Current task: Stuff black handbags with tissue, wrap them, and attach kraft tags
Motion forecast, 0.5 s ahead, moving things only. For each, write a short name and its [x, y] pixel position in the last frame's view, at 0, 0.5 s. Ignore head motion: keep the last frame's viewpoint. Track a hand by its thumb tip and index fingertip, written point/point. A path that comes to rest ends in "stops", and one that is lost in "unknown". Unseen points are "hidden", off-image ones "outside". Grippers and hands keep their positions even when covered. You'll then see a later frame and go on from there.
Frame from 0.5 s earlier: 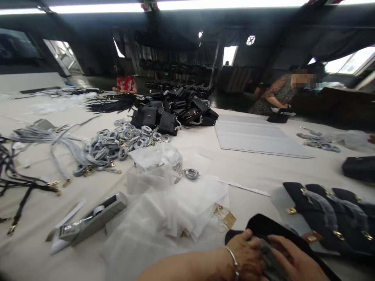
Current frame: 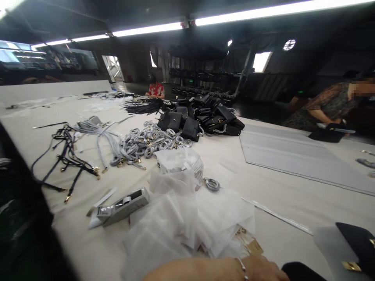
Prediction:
black handbag with gold clasp: outside [282, 275]

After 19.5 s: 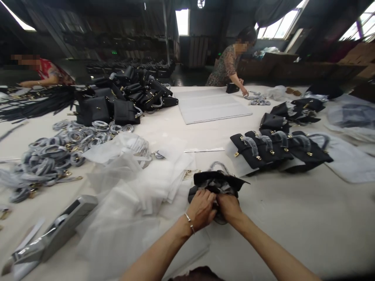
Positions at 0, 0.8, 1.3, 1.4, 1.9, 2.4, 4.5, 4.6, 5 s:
black handbag with gold clasp: [217, 195] [216, 225] [210, 207] [210, 207] [210, 214] [212, 215] hidden [204, 208] [217, 213]
white stuffing tissue: [218, 192] [217, 201] [214, 201] [213, 201] [210, 200] [215, 199] hidden [214, 200] hidden
translucent white foam wrapping sheet: hidden hidden hidden hidden hidden hidden [172, 166] [172, 166] [216, 226]
left hand: [216, 212]/[216, 198] [214, 201]/[209, 202] [206, 197]/[205, 195] [205, 197]/[205, 195] [222, 222]/[215, 203] [214, 216]/[213, 203] [161, 151]/[161, 147] [162, 147]/[162, 144] [199, 206]/[210, 203]
right hand: [216, 199]/[214, 202] [216, 205]/[220, 210] [215, 198]/[211, 193] [214, 198]/[210, 192] [213, 197]/[210, 191] [212, 220]/[211, 204] unknown

